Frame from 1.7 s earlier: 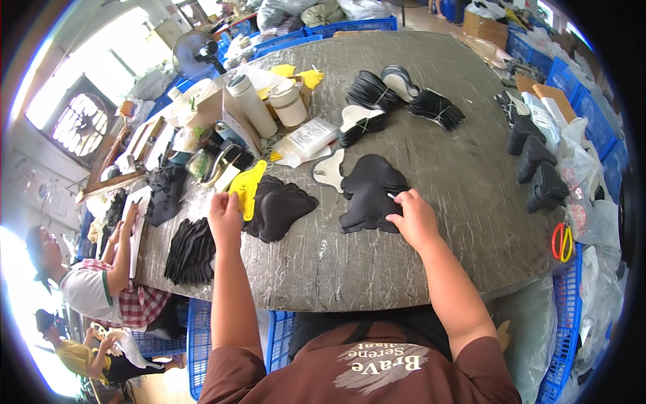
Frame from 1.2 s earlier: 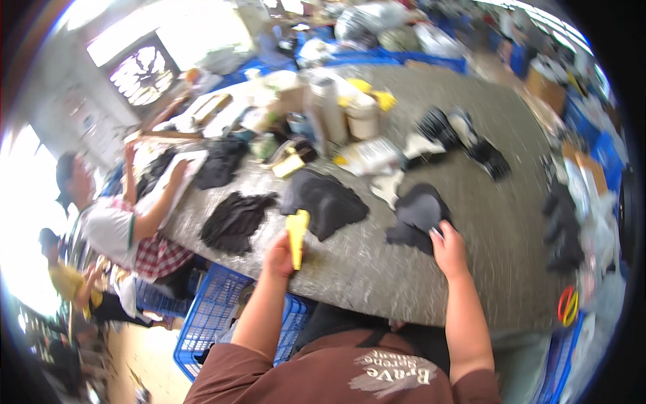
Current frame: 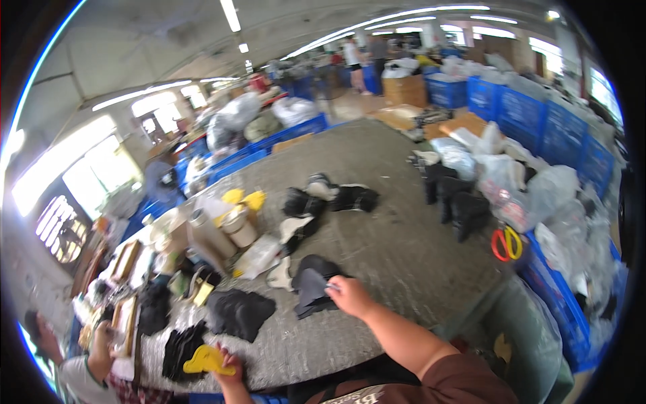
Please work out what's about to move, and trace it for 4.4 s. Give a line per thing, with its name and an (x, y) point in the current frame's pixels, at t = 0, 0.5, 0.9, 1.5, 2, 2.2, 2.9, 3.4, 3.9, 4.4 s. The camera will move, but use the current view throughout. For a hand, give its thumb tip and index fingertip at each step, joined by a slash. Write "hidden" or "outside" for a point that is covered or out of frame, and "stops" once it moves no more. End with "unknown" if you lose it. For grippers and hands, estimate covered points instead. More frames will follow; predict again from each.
yellow plastic template: (207, 361) (210, 356) (211, 354) (260, 342) (260, 342) (260, 342) (260, 342) (260, 342) (260, 342) (266, 337)
white marking pen: (333, 287) (337, 285) (337, 286) (337, 285) (346, 282) (347, 278) (348, 285) (345, 281) (346, 285) (346, 341)
black fabric piece: (314, 292) (317, 291) (316, 291) (316, 290) (322, 284) (323, 280) (324, 287) (320, 283) (319, 288) (325, 341)
left hand: (208, 354)/(214, 343) (205, 352)/(214, 341) (210, 351)/(217, 341) (231, 334)/(218, 324) unknown
right hand: (326, 290)/(329, 287) (329, 288)/(334, 285) (328, 289)/(332, 285) (328, 289)/(332, 285) (336, 286)/(340, 285) (337, 282)/(340, 281) (337, 288)/(341, 286) (338, 285)/(341, 282) (335, 293)/(337, 288) (345, 352)/(347, 335)

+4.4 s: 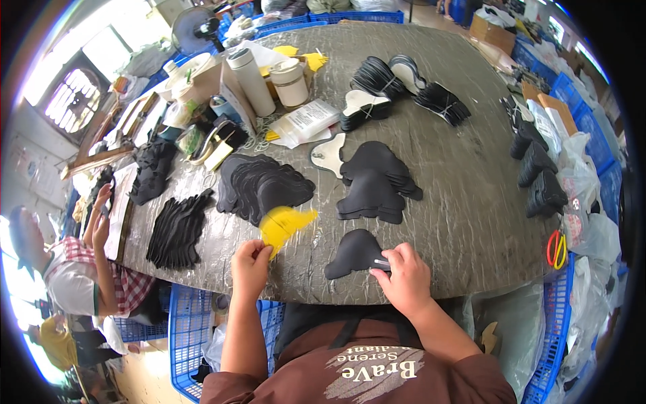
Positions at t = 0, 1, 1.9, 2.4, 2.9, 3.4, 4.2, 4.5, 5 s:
yellow plastic template: (283, 225) (361, 255) (362, 251) (367, 248) (365, 250) stops
white marking pen: (382, 263) (387, 269) (390, 266) (393, 265) (384, 237) (352, 249) (364, 228) (367, 223) (375, 221)
left hand: (271, 255)/(265, 249) (336, 280)/(333, 265) (372, 295)/(369, 266) (390, 309)/(374, 267) (389, 308)/(372, 267) (389, 311)/(372, 274) (389, 308)/(371, 268) stops
right hand: (374, 275)/(385, 256) (380, 276)/(387, 259) (383, 272)/(388, 256) (388, 270)/(391, 254) (374, 233)/(377, 240) (345, 253)/(349, 250) (356, 230)/(361, 229) (359, 224)/(364, 224) (367, 221)/(373, 221)

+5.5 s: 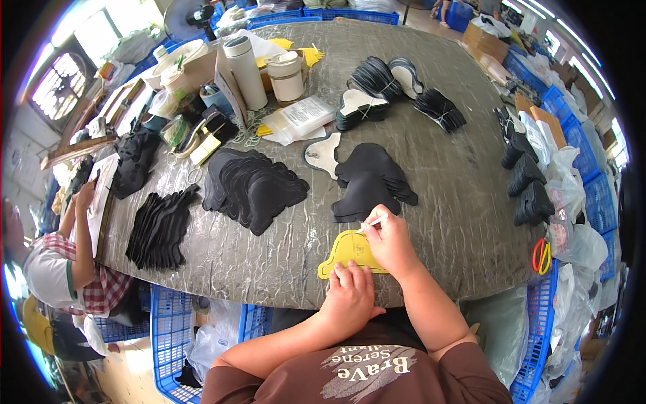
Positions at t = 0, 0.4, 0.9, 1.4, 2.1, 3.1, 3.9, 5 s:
white marking pen: (372, 223) (386, 234) (387, 245) (406, 262) (402, 274) (355, 267) (378, 256) (405, 225)
left hand: (379, 310)/(362, 269) (378, 311)/(362, 270) (377, 312)/(360, 270) (376, 311)/(360, 270) (352, 253)/(346, 248) (350, 257)/(347, 251) (350, 254)/(345, 251) (345, 254)/(340, 229)
right hand: (364, 224)/(371, 224) (379, 233)/(381, 234) (380, 244)/(383, 245) (393, 262)/(398, 263) (390, 273)/(398, 273) (346, 269)/(353, 270) (367, 257)/(372, 259) (401, 232)/(401, 228)

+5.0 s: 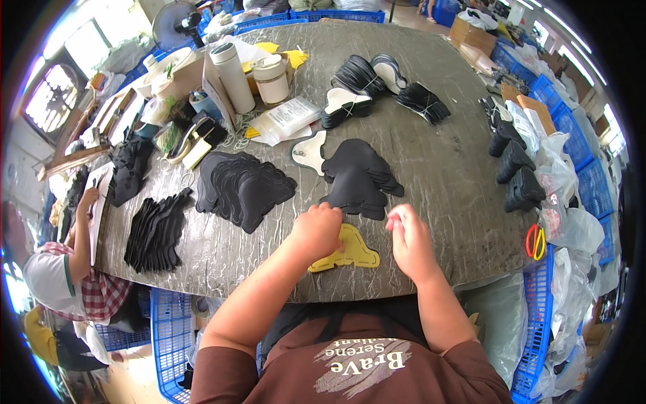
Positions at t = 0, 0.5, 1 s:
yellow plastic template: (347, 249) (248, 170) (283, 208)
white marking pen: (393, 217) (373, 184) (372, 223)
black fabric piece: (354, 193) (349, 193) (347, 207)
left hand: (336, 249)/(330, 225) (237, 172)/(233, 170) (257, 199)/(262, 197)
right hand: (389, 224)/(389, 220) (369, 204)/(377, 190) (364, 233)/(369, 232)

